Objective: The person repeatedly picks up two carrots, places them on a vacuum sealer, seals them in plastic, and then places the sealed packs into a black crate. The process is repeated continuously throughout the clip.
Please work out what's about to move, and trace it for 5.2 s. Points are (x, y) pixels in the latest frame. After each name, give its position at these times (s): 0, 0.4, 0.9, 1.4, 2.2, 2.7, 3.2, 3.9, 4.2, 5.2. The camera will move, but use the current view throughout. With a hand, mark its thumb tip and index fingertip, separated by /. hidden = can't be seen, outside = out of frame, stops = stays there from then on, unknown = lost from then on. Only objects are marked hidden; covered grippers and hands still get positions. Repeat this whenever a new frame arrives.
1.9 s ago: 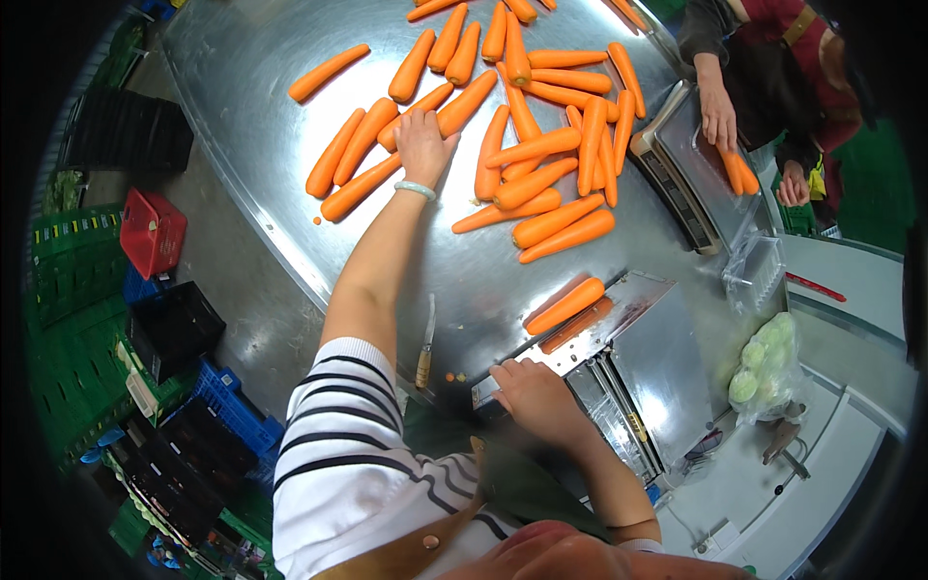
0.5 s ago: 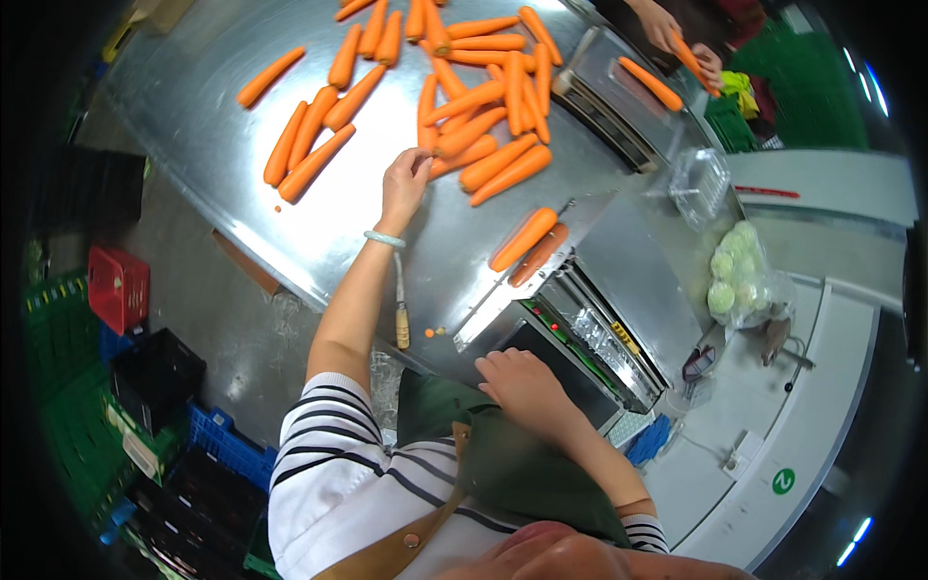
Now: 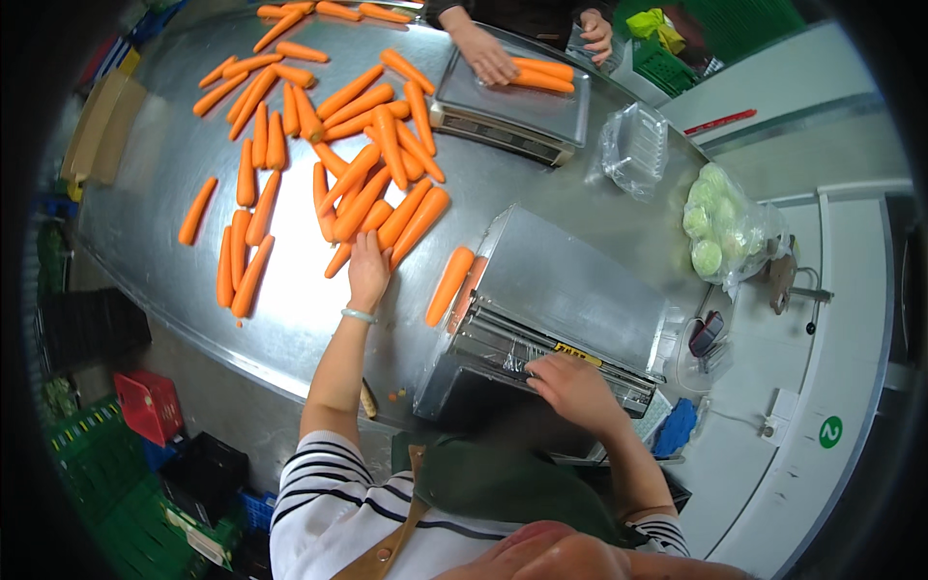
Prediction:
clear tray of two carrots: (534, 75) (534, 75) (523, 79) (563, 120) (607, 321) (607, 321) (607, 321) (551, 431) (535, 415) (540, 499)
clear plastic wrap film: (529, 357) (529, 357) (529, 357) (529, 357) (554, 361) (581, 367) (573, 300) (551, 351) stops
left hand: (392, 249)/(376, 233) (394, 172)/(390, 163) (460, 76)/(461, 68) (488, 124)/(493, 103) (493, 299)/(491, 288) (518, 315)/(509, 326) (575, 267)/(568, 258) (524, 381)/(501, 395) (490, 374)/(477, 374) (559, 463)/(563, 441)
right hand: (534, 385)/(535, 371) (618, 247)/(612, 239) (570, 100)/(570, 93) (604, 163)/(606, 154) (639, 374)/(649, 364) (661, 395)/(655, 401) (632, 302)/(628, 305) (600, 407)/(589, 419) (584, 408)/(579, 410) (531, 481)/(518, 465)

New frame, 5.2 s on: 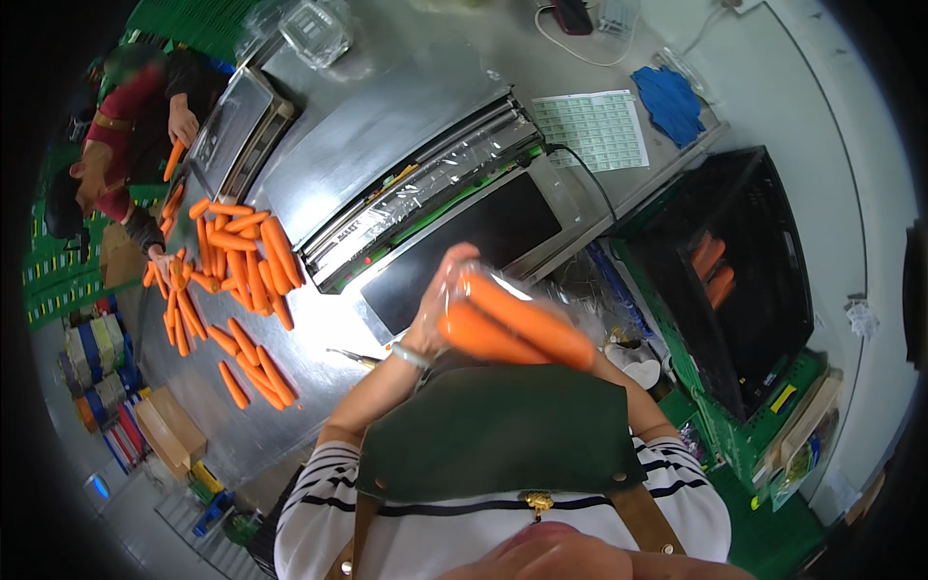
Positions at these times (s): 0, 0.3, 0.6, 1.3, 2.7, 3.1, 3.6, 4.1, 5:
clear tray of two carrots: (515, 325) (536, 367) (542, 280) (478, 207) (755, 323) (700, 345) (730, 320) stops
sheet of green and white stickers: (590, 132) (590, 132) (590, 132) (590, 132) (590, 132) (570, 142) (635, 92) (685, 181) (644, 226)
left hand: (466, 278)/(469, 252) (519, 356)/(551, 320) (524, 305)/(532, 266) (476, 164)/(506, 150) (660, 132)/(659, 127) (573, 100)/(568, 84) (636, 63)/(643, 38) (640, 130)/(643, 103) (582, 168)/(568, 169)
right hand: (521, 309)/(497, 306) (544, 321)/(538, 313) (587, 275)/(572, 254) (620, 106)/(628, 106) (775, 332)/(767, 321) (718, 332)/(713, 332) (733, 239)/(741, 227) (723, 218)/(741, 202) (676, 203)/(674, 204)

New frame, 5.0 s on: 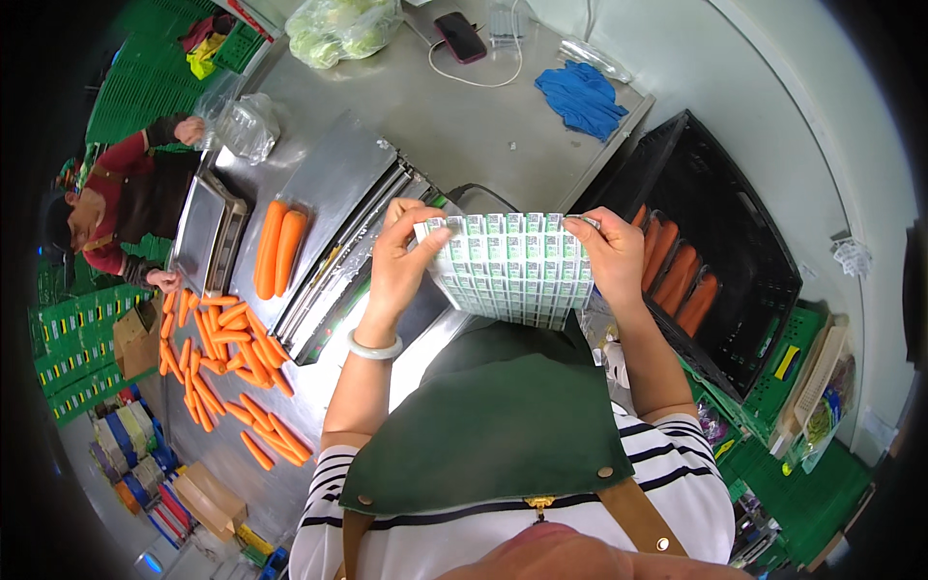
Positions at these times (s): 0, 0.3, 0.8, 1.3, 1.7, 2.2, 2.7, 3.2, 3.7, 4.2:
clear tray of three carrots: (280, 248) (280, 248) (280, 248) (280, 248) (281, 239) (297, 238) (297, 238) (297, 238) (324, 256) (404, 313)
sheet of green and white stickers: (510, 267) (496, 257) (493, 250) (499, 128) (500, 144) stops
clear plastic wrap film: (352, 264) (352, 264) (352, 264) (352, 264) (352, 264) (352, 264) (334, 270) (336, 221) (351, 279) (364, 265)
left hand: (446, 225)/(439, 228) (431, 229)/(428, 222) (427, 196)/(444, 200) (289, 282)/(281, 276) (304, 252)/(270, 235) (263, 302)/(252, 302) (272, 323)/(277, 330) (280, 240)/(279, 237) (273, 269)/(302, 283) (359, 327)/(366, 342)
right hand: (561, 222)/(564, 223) (546, 231)/(554, 231) (550, 211)/(573, 214) (553, 139)/(555, 155) (546, 160)/(548, 154) (380, 188)/(375, 162) (394, 172)/(400, 180) (333, 162)/(343, 160) (333, 176)/(360, 192) (434, 246)/(450, 252)

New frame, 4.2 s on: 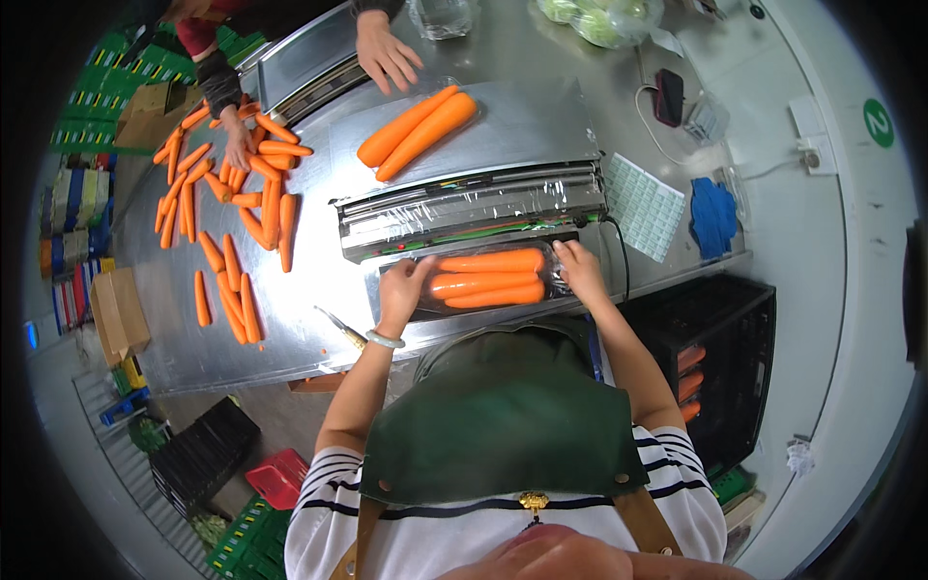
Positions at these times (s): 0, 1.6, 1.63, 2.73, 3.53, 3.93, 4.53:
clear tray of three carrots: (489, 278) (542, 343) (554, 332) (537, 217) (582, 288) (689, 409) (674, 437)
left hand: (431, 260)/(421, 277) (541, 342)/(544, 314) (545, 334)/(548, 308) (537, 197)/(564, 201) (574, 243)/(608, 276) (696, 385)/(693, 383) (661, 430)/(667, 432)
right hand: (555, 243)/(558, 256) (582, 378)/(582, 327) (594, 361)/(591, 316) (672, 206)/(676, 207) (611, 313)/(614, 302) (695, 407)/(693, 387) (684, 448)/(681, 444)

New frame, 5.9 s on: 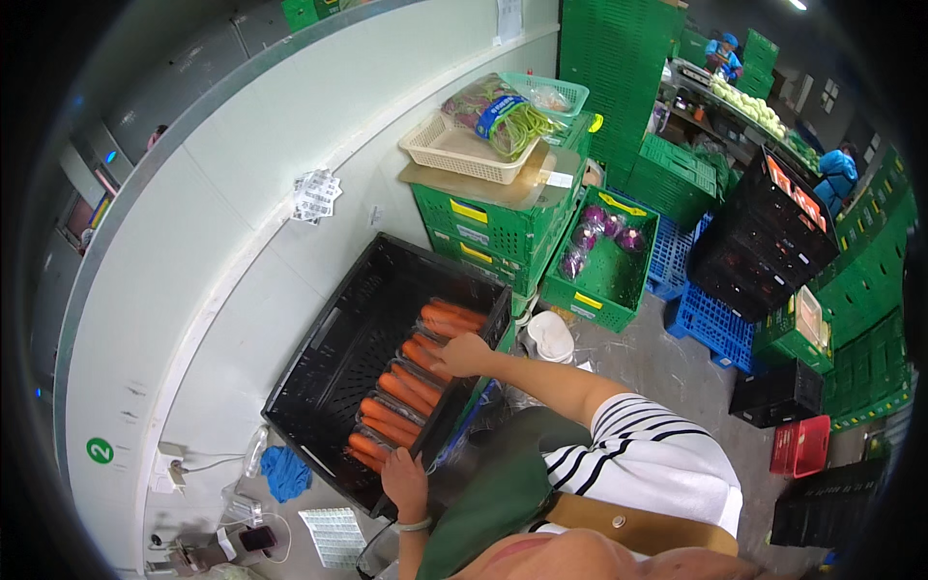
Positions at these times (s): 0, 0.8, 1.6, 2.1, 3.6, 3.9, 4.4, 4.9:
left hand: (420, 454)/(407, 459) (443, 516)/(442, 516) outside outside outside outside outside outside
right hand: (435, 366)/(446, 358) (425, 566)/(430, 559) outside outside outside outside outside outside

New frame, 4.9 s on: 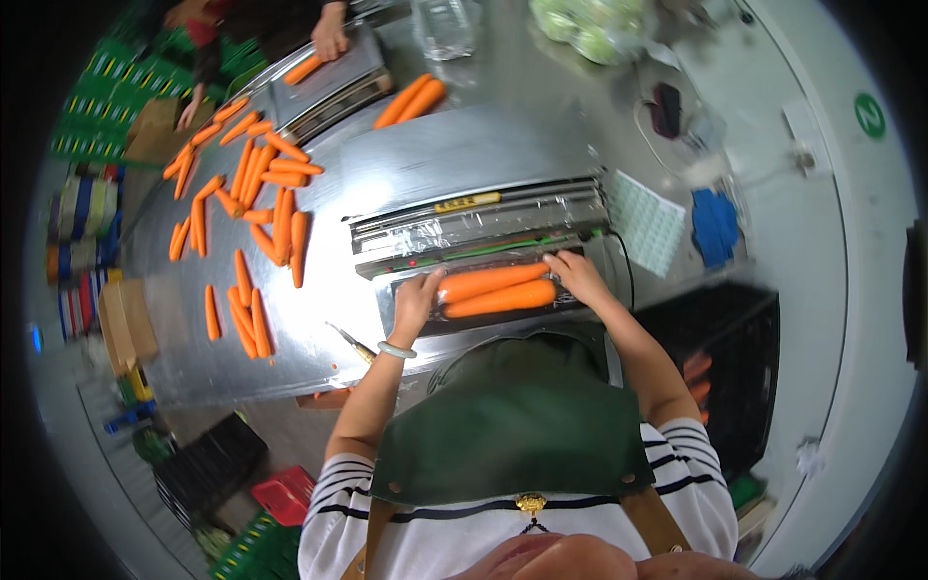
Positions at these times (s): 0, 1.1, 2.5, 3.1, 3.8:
clear tray of two carrots: (496, 290) (541, 382) (518, 254) (574, 277) (742, 369)
left hand: (436, 272)/(433, 292) (523, 323)/(525, 310) (532, 229)/(558, 227) (591, 250)/(615, 247) (698, 371)/(705, 359)
right hand: (547, 259)/(556, 268) (545, 373)/(528, 365) (648, 270)/(649, 274) (595, 298)/(594, 299) (740, 409)/(739, 395)

